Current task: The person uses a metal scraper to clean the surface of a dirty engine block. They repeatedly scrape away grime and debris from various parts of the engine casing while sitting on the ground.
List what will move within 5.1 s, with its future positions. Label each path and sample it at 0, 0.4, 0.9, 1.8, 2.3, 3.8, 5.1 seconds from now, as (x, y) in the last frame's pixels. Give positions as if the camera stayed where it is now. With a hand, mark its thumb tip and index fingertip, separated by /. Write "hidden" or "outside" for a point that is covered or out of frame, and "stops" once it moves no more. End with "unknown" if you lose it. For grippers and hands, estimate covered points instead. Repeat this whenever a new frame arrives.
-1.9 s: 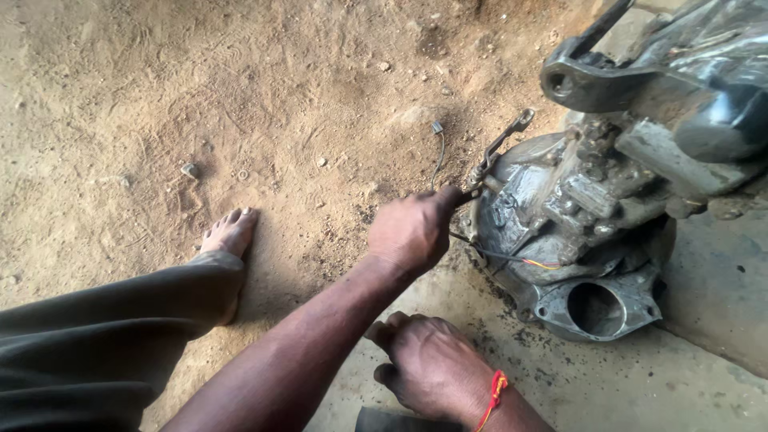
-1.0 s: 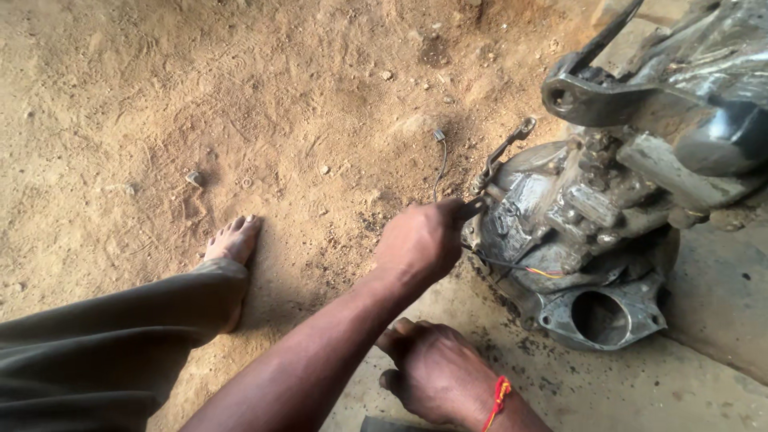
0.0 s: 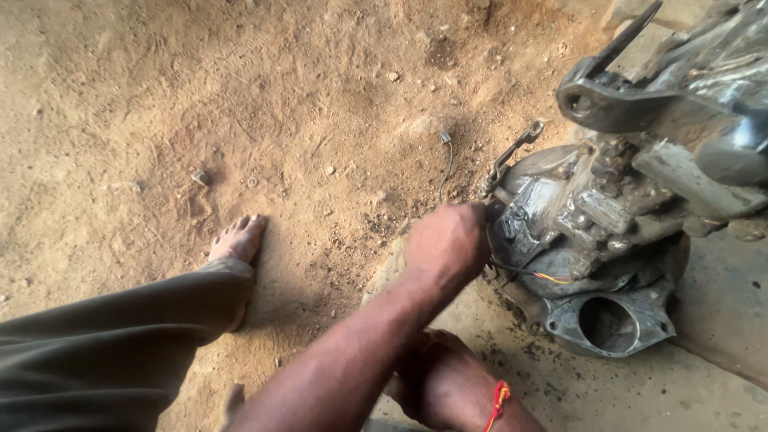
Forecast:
flat metal scraper blade: (490, 212) (483, 217) (477, 203) (460, 224) (231, 48) (469, 239) (483, 230)
left hand: (484, 224)/(496, 217) (479, 212)/(488, 216) (455, 208)/(466, 200) (451, 241)/(465, 222) (245, 59)/(240, 47) (466, 263)/(467, 253) (476, 240)/(489, 229)
right hand: (397, 373)/(393, 365) (397, 384)/(393, 354) (393, 373)/(390, 344) (386, 387)/(394, 365) (392, 374)/(382, 331) (374, 404)/(363, 387) (387, 378)/(383, 371)

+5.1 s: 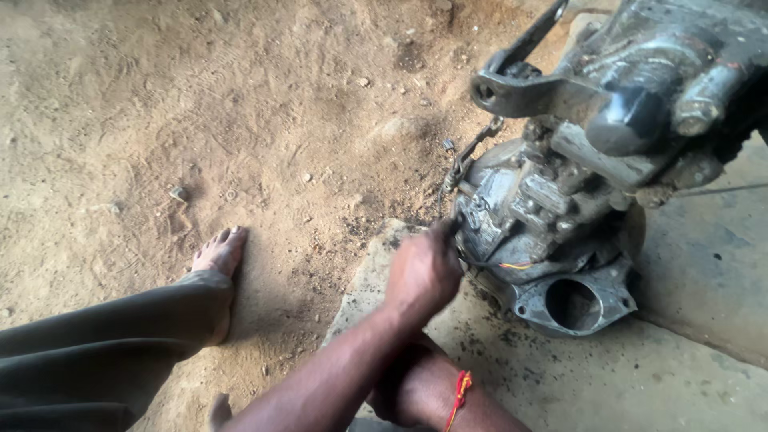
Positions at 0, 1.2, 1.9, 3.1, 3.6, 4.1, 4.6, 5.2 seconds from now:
flat metal scraper blade: (451, 228) (431, 246) (459, 245) (448, 219) (448, 235) (457, 235) (467, 236) (468, 238)
left hand: (444, 238)/(458, 227) (425, 256)/(423, 249) (458, 255)/(453, 242) (448, 231)/(456, 219) (442, 247)/(451, 239) (450, 241)/(445, 240) (452, 239)/(448, 236) (439, 254)/(440, 240)
right hand: (369, 381)/(367, 376) (372, 398)/(384, 391) (373, 382)/(372, 377) (369, 388)/(376, 368) (371, 394)/(384, 381) (374, 379)/(377, 370) (367, 386)/(376, 363) (367, 380)/(369, 351)

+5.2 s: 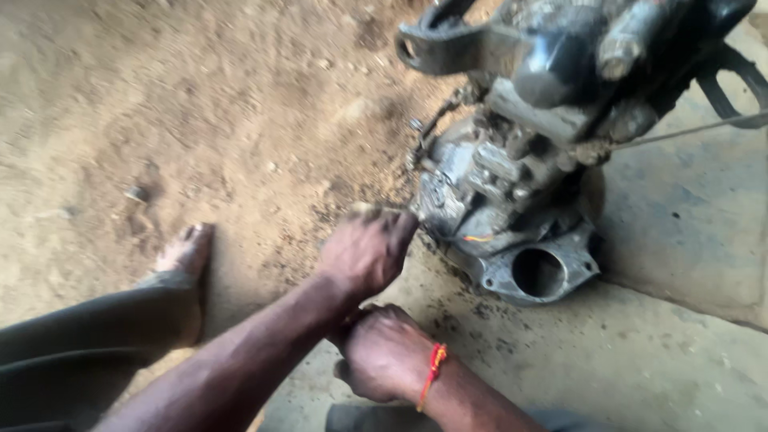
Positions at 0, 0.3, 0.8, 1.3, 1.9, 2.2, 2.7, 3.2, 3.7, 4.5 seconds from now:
flat metal scraper blade: (432, 220) (433, 222) (419, 210) (405, 199) (435, 244) (397, 196) (417, 241) (399, 216) (401, 262) (423, 254)
left hand: (405, 238)/(406, 224) (417, 225)/(413, 224) (361, 243)/(360, 245) (402, 205)/(406, 194) (420, 252)/(441, 240) (393, 200)/(401, 193) (407, 248)/(416, 243) (398, 224)/(396, 219) (285, 267)/(294, 234) (300, 337)/(317, 309)
right hand: (339, 370)/(342, 341) (343, 371)/(352, 349) (344, 375)/(346, 349) (344, 369)/(345, 339) (345, 386)/(347, 361) (337, 375)/(336, 343) (337, 380)/(341, 354) (369, 244)/(341, 247) (394, 249)/(378, 253) (418, 238)/(406, 260)

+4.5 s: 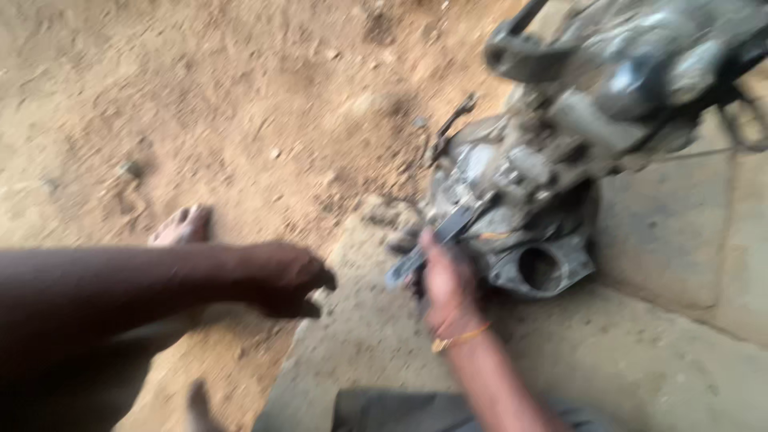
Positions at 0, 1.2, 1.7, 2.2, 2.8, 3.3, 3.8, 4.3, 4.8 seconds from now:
flat metal scraper blade: (430, 245) (430, 248) (418, 258) (413, 262) (429, 248) (416, 255) (433, 243) (431, 231) (426, 231)
right hand: (427, 230)/(413, 249) (431, 232)/(409, 233) (415, 240)/(396, 242) (405, 244)/(400, 240) (425, 239)/(418, 236) (421, 228)/(393, 228) (429, 226)/(407, 221) (438, 209)/(418, 204) (422, 207)/(404, 202)

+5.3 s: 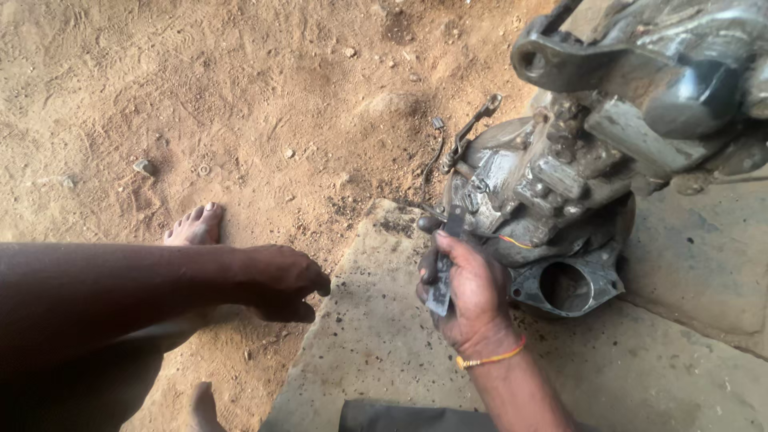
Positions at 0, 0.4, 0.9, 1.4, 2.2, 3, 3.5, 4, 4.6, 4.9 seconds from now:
flat metal scraper blade: (446, 258) (445, 252) (448, 243) (456, 239) (427, 265) (459, 259) (459, 244) (412, 247) (425, 240) (434, 228)
left hand: (312, 320)/(322, 295) (312, 319)/(323, 295) (311, 321)/(322, 295) (304, 322)/(315, 299) (305, 317)/(315, 291) (303, 312)/(315, 290) (306, 311)/(318, 288) (390, 256)/(399, 257) (409, 289)/(397, 271) (416, 284)/(417, 256)
right hand: (444, 237)/(425, 230) (437, 233)/(424, 223) (445, 224)/(432, 218) (449, 213)/(433, 208) (443, 231)/(401, 239) (483, 224)/(460, 233) (483, 216)/(455, 223) (440, 224)/(415, 229) (452, 214)/(429, 217) (454, 214)/(425, 214)

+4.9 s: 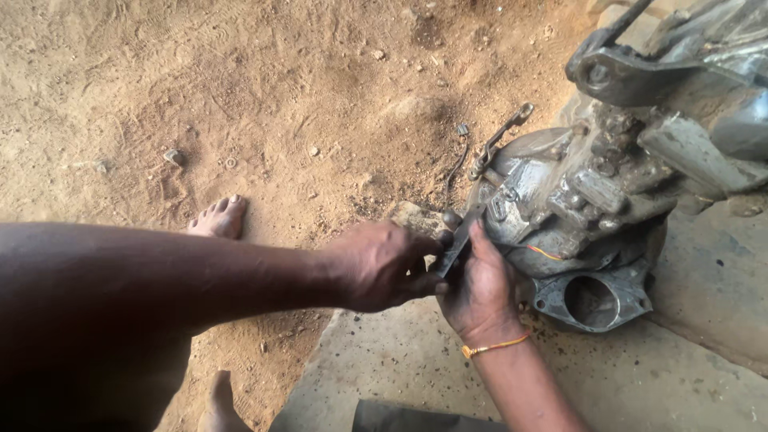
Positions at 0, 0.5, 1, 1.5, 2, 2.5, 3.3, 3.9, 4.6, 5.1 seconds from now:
flat metal scraper blade: (462, 234) (461, 221) (469, 197) (472, 195) (477, 194) (474, 196) (481, 198) (462, 203) (466, 206) (476, 200)
left hand: (445, 289)/(444, 261) (449, 258)/(448, 252) (450, 219)/(485, 188) (457, 222)/(463, 211) (464, 221)/(460, 223) (461, 226)/(474, 207) (455, 224)/(489, 190) (457, 219)/(460, 198) (455, 227)/(470, 205) (462, 216)/(472, 193)
right hand: (480, 221)/(451, 219) (472, 216)/(457, 213) (426, 259)/(418, 250) (425, 274)/(425, 269) (430, 296)/(428, 293) (419, 301)/(433, 285) (391, 315)/(406, 294) (386, 322)/(395, 279) (381, 331)/(411, 322) (409, 332)/(408, 328)

